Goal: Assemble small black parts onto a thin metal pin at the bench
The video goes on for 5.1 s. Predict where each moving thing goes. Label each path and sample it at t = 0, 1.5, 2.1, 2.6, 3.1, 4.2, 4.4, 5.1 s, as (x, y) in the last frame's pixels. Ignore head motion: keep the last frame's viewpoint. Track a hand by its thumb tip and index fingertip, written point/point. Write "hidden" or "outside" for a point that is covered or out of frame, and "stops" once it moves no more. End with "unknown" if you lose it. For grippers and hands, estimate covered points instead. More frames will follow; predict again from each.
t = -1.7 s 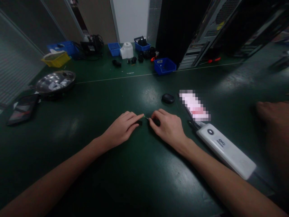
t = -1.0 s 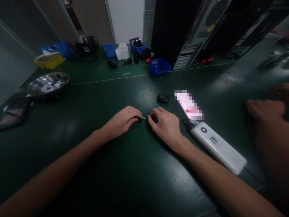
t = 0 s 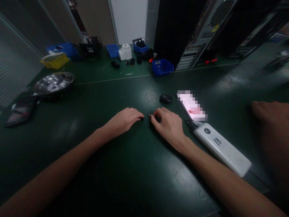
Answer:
small black-handled screwdriver: (155, 118) (155, 118) (154, 119) (154, 119) (150, 125) (147, 128) stops
small black plastic housing: (141, 119) (46, 106) (47, 106) (140, 126) (135, 125) (138, 128) stops
left hand: (138, 120)/(144, 117) (45, 108)/(43, 107) (48, 105)/(46, 104) (136, 130)/(140, 127) (133, 126)/(137, 122) (133, 131)/(139, 126) stops
right hand: (153, 115)/(155, 118) (152, 116)/(154, 119) (152, 117)/(154, 119) (151, 117)/(153, 119) (145, 123)/(148, 124) (142, 127)/(144, 127) (141, 128)/(143, 128) (140, 127)/(142, 130)

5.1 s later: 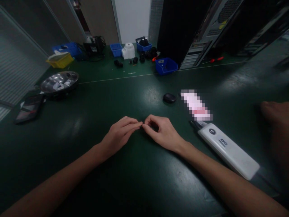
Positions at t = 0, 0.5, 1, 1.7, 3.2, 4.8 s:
small black-handled screwdriver: (151, 126) (151, 127) (150, 129) (152, 122) (156, 121) (155, 121)
small black plastic housing: (140, 127) (142, 127) (141, 129) (140, 125) (129, 127) hidden
left hand: (135, 130)/(143, 124) (136, 130)/(143, 123) (135, 131)/(143, 125) (137, 130)/(145, 119) (129, 131)/(136, 126) unknown
right hand: (144, 126)/(146, 129) (147, 127)/(148, 126) (145, 129)/(146, 128) (149, 122)/(150, 123) (153, 119)/(154, 120) (151, 120)/(153, 121)

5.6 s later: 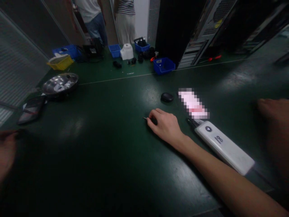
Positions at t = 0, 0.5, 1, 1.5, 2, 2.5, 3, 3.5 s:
small black-handled screwdriver: (152, 120) (151, 121) (151, 123) (150, 125) (150, 124) (154, 120) (154, 118) (156, 115)
small black plastic housing: hidden (140, 123) (137, 123) (138, 125) (138, 124) (136, 125) (134, 115) (146, 123)
right hand: (149, 119)/(151, 120) (148, 120)/(151, 120) (146, 122)/(148, 122) (144, 124)/(146, 124) (144, 122)/(146, 123) (151, 118)/(153, 119) (152, 117)/(154, 118) (155, 113)/(154, 114)

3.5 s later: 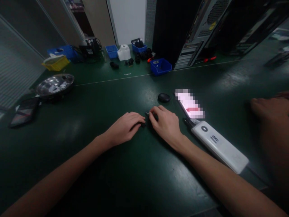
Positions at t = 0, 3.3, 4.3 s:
small black-handled screwdriver: (154, 116) (151, 124) (149, 130)
small black plastic housing: (143, 124) (134, 131) (136, 130)
left hand: (141, 125)/(146, 122) (132, 135)/(134, 132) (132, 134)/(138, 129)
right hand: (152, 113)/(152, 115) (144, 126)/(141, 121) (143, 131)/(143, 131)

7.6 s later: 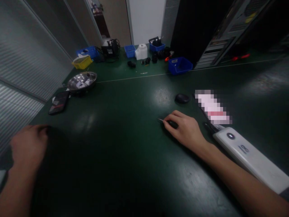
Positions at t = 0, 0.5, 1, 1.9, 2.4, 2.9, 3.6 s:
small black-handled screwdriver: (171, 123) (171, 123) (169, 124) (168, 128) (168, 129) (166, 130) (171, 124)
small black plastic housing: (49, 128) (63, 122) (79, 116) (153, 125) stops
right hand: (165, 122)/(165, 123) (166, 122)/(165, 123) (165, 124)/(164, 124) (162, 127)/(162, 128) (163, 128)/(163, 128) (161, 128)/(161, 129) (166, 122)/(167, 124)

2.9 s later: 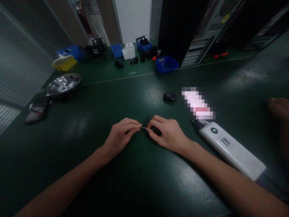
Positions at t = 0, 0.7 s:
small black-handled screwdriver: (154, 130) (159, 124)
left hand: (138, 130)/(143, 127) (139, 130)/(146, 120)
right hand: (149, 130)/(149, 130) (154, 123)/(155, 124)

